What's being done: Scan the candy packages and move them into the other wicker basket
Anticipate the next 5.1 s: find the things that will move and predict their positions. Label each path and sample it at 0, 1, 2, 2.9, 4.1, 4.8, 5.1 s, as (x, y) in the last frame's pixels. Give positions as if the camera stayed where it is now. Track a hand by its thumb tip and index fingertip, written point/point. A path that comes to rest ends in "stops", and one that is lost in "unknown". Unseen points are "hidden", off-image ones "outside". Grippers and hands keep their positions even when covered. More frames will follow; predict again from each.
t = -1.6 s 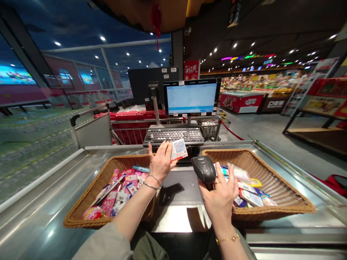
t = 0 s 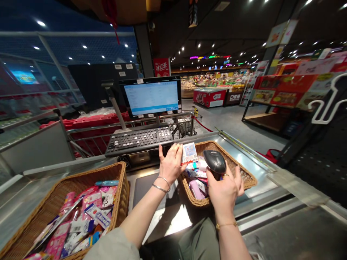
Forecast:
black barcode scanner: (215, 162) (218, 162) (161, 170) (135, 180) stops
white candy box with red-orange edge: (189, 153) (195, 161) stops
left hand: (185, 161)/(183, 145) (191, 159)/(189, 145) (142, 178)/(136, 162) (97, 205)/(102, 186) unknown
right hand: (208, 168)/(219, 163) (211, 167)/(223, 164) (157, 181)/(166, 170) (131, 191)/(138, 181) (131, 189)/(137, 183) (132, 190)/(139, 181) (132, 190)/(139, 180)

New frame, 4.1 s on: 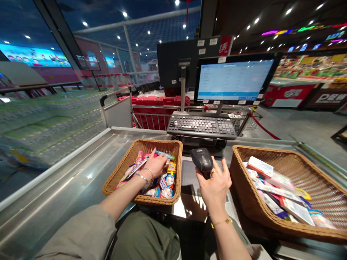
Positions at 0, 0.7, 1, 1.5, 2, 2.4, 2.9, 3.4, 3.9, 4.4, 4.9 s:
black barcode scanner: (202, 160) (203, 160) (203, 160) (203, 160) (203, 161) (203, 162) (207, 162) (212, 164) (211, 165) stops
slim maroon and yellow candy pack: hidden (157, 164) (157, 164) (159, 165) (160, 155) (170, 148) (185, 147) (198, 147) (201, 147) stops
right hand: (200, 168)/(203, 164) (200, 169)/(205, 163) (200, 169)/(205, 162) (200, 169)/(205, 163) (201, 170)/(204, 165) (202, 170)/(205, 167) (207, 172)/(209, 170) (213, 174)/(215, 170) (211, 176)/(214, 171) stops

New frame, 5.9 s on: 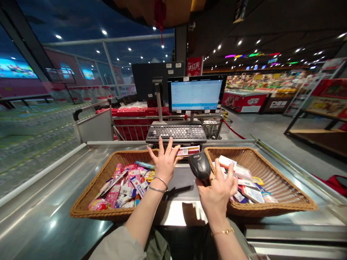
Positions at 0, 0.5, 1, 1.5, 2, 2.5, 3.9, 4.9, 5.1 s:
black barcode scanner: (200, 166) (222, 166) (242, 167) (257, 168) (263, 169) (260, 168) (184, 162) (173, 164) (173, 164)
slim maroon and yellow candy pack: (188, 151) (204, 152) (216, 154) (225, 157) (230, 163) (227, 168) stops
left hand: (180, 157)/(179, 146) (196, 157)/(196, 146) (210, 159)/(210, 147) (221, 160)/(220, 150) (225, 159)/(228, 153) (227, 158)/(226, 146) (162, 162)/(160, 150) (134, 174)/(139, 163) (130, 176)/(137, 164)
right hand: (201, 176)/(205, 168) (220, 174)/(227, 171) (238, 175)/(244, 174) (251, 176)/(257, 176) (257, 176)/(261, 179) (254, 175)/(260, 176) (184, 171)/(186, 167) (173, 173)/(175, 170) (173, 173)/(175, 170)

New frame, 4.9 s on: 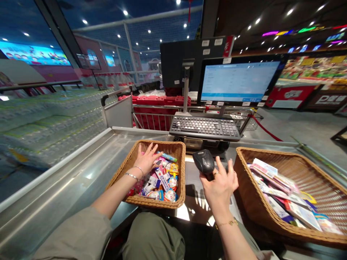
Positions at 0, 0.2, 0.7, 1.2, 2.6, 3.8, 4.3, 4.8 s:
black barcode scanner: (204, 162) (204, 161) (204, 161) (204, 160) (202, 164) (209, 165) (212, 166) (213, 166)
flat pink candy package: hidden hidden hidden hidden (160, 153) (192, 151) (197, 150) (199, 150)
left hand: (158, 164)/(162, 153) (153, 166)/(160, 155) (148, 168)/(165, 162) (157, 162)/(166, 165) (153, 153)/(158, 145) (183, 156)/(186, 143) (188, 155)/(189, 143) (190, 155)/(191, 142)
right hand: (205, 172)/(206, 168) (204, 172)/(206, 168) (204, 170)/(207, 168) (204, 170)/(207, 167) (202, 172)/(204, 170) (210, 176)/(211, 172) (213, 177)/(214, 174) (215, 177)/(216, 173)

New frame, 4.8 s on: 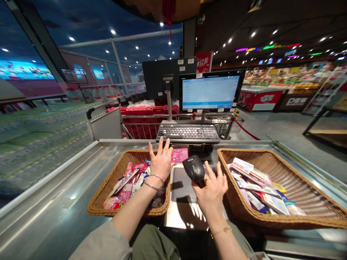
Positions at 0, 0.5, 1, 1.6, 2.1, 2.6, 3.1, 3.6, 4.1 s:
black barcode scanner: (194, 169) (202, 168) (220, 168) (259, 173) (292, 179) (306, 181) (300, 180) (271, 173) (224, 165)
flat pink candy package: (179, 155) (185, 155) (198, 155) (219, 157) (235, 161) (252, 165) (246, 176) stops
left hand: (174, 161)/(174, 148) (180, 161)/(180, 148) (193, 161)/(193, 147) (213, 162)/(215, 147) (225, 160)/(232, 149) (246, 162)/(252, 148) (241, 164)/(237, 147) (226, 166)/(220, 149) (195, 167)/(191, 150)
right hand: (195, 179)/(197, 175) (203, 178)/(205, 173) (220, 178)/(223, 173) (253, 181)/(265, 174) (283, 184)/(299, 182) (295, 183)/(308, 187) (288, 183)/(303, 184) (264, 179)/(280, 174) (220, 174)/(228, 165)

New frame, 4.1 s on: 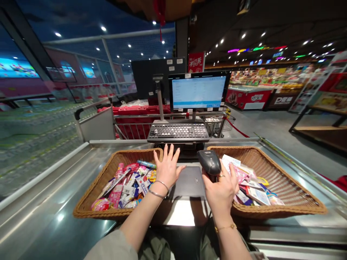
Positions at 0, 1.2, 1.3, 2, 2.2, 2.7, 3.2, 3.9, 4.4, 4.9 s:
black barcode scanner: (209, 162) (179, 164) (178, 164) (175, 165) (175, 165) (175, 165) (176, 165) (177, 165) (179, 165) (182, 165)
white and blue candy stick pack: (143, 186) (143, 186) (143, 186) (143, 186) (143, 186) (135, 182) (141, 184) (143, 184) (142, 170) (153, 157)
left hand: (184, 165)/(180, 149) (140, 177)/(146, 168) (138, 179)/(146, 171) (138, 180)/(139, 183) (135, 176)/(137, 179) (125, 176)/(124, 181) (136, 182)/(141, 172) (137, 184)/(140, 182) (136, 173)/(138, 170) (148, 161)/(148, 158)
right hand: (205, 171)/(213, 162) (177, 173)/(181, 169) (176, 173)/(180, 170) (174, 173)/(177, 171) (174, 173)/(177, 171) (174, 174)/(177, 171) (175, 173)/(177, 171) (176, 173)/(179, 171) (178, 174)/(181, 170) (182, 174)/(185, 170)

